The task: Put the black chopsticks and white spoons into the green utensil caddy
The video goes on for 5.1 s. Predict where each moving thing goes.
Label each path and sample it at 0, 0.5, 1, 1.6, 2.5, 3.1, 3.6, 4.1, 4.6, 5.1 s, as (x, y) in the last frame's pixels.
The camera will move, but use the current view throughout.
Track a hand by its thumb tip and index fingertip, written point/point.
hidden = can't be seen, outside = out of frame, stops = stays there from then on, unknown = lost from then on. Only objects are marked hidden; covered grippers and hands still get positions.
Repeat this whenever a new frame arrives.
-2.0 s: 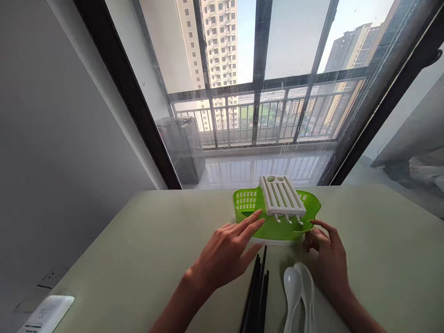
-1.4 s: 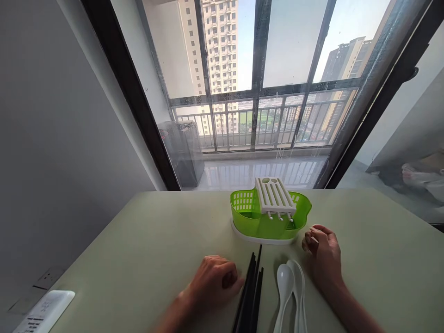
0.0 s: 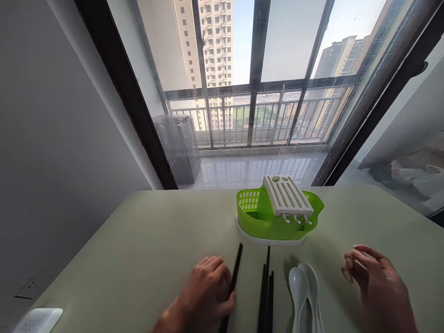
pair of black chopsticks: (232, 285) (200, 262) (214, 255) (239, 276) (255, 291) (255, 298) (250, 324) (299, 161) (257, 187) (258, 191)
left hand: (229, 296)/(227, 289) (204, 259)/(204, 263) (213, 255)/(213, 258) (240, 281)/(244, 296) (258, 309)/(262, 311) (253, 304)/(254, 323) unknown

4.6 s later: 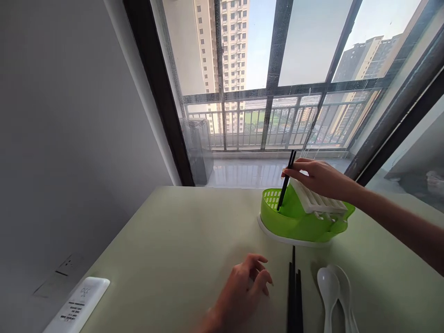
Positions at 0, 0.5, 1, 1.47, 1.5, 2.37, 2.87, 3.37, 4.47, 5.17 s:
pair of black chopsticks: (292, 293) (292, 293) (292, 293) (292, 293) (292, 293) (285, 300) (288, 285) (319, 257) (303, 260) (287, 244)
left hand: (265, 271)/(269, 266) (267, 275)/(272, 272) (267, 275)/(272, 275) (268, 276)/(273, 279) (268, 276)/(273, 279) (268, 277)/(273, 278) (271, 275)/(277, 287) (259, 259)/(268, 277) (248, 250)/(266, 266) (258, 258)/(266, 275)
right hand: (284, 171)/(282, 179) (281, 175)/(281, 182) (292, 163)/(301, 143) (288, 274)/(285, 281) (290, 279)/(288, 287) (297, 300)/(286, 304) (296, 281)/(293, 293) (304, 258)/(312, 265) (311, 266)/(296, 278) (315, 228)/(317, 235)

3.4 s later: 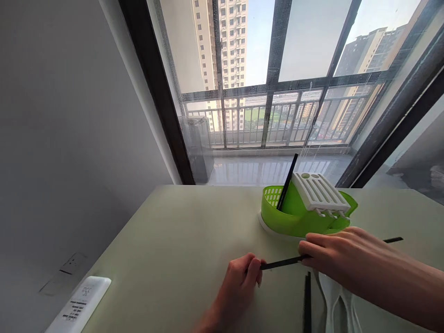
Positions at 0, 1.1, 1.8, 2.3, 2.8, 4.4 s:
pair of black chopsticks: (321, 255) (305, 259) (288, 243) (290, 265) (283, 271) (296, 288)
left hand: (259, 257)/(269, 275) (249, 248)/(267, 264) (258, 256)/(267, 272) (288, 292)/(291, 289) (281, 294)/(284, 285) (280, 288)/(277, 278)
right hand: (306, 256)/(313, 262) (313, 263)/(297, 275) (317, 226)/(318, 232) (297, 249)/(296, 257) (281, 258)/(282, 272) (301, 292)/(287, 298)

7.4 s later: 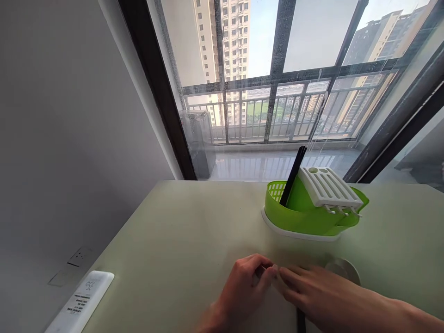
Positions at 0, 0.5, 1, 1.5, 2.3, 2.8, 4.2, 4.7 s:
pair of black chopsticks: (301, 317) (290, 306) (287, 278) (287, 268) (288, 253) (288, 259) (323, 157) (290, 179)
left hand: (273, 270)/(276, 275) (270, 266)/(275, 267) (277, 274)/(277, 270) (278, 286)/(280, 301) (270, 270)/(283, 274) (283, 280)/(291, 281) (243, 239)/(250, 243) (250, 241)/(258, 253)
right hand: (300, 300)/(279, 294) (301, 289)/(286, 286) (306, 264)/(300, 274) unknown

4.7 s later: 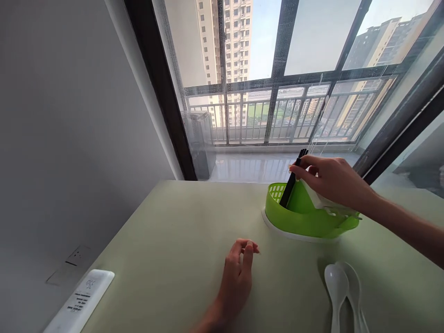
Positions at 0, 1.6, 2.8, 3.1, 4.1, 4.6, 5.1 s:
white soup spoon: (336, 292) (335, 303) (315, 238) (317, 182) (298, 208) stops
left hand: (251, 242)/(259, 254) (258, 246)/(263, 257) (260, 248)/(265, 262) stops
right hand: (290, 167)/(298, 178) (342, 275)/(341, 281) (335, 232)/(328, 225) (342, 187)/(338, 183) (321, 225)/(313, 211) unknown

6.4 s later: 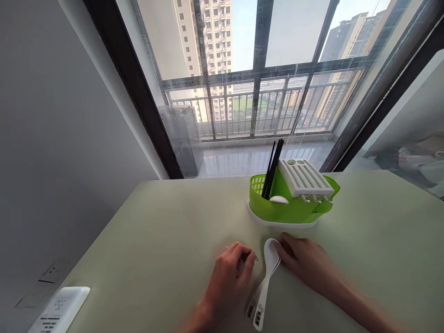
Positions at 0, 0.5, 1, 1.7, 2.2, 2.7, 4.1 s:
white soup spoon: (269, 269) (261, 268) (261, 269) (252, 261) (251, 257) (250, 259) (241, 258)
white soup spoon: (266, 276) (266, 267) (267, 269) (267, 275) (296, 186) (268, 175) (261, 195)
left hand: (253, 255)/(255, 265) (260, 278)/(259, 258) (260, 279)/(260, 255) (257, 265)/(252, 247) (255, 260)/(250, 245) (256, 262)/(252, 245) (242, 248)/(250, 248)
right hand: (276, 243)/(284, 256) (267, 242)/(276, 256) (263, 245)/(273, 259) (266, 249)/(275, 264) (324, 178)/(320, 175) (278, 163)/(283, 164) (256, 256)/(241, 234)

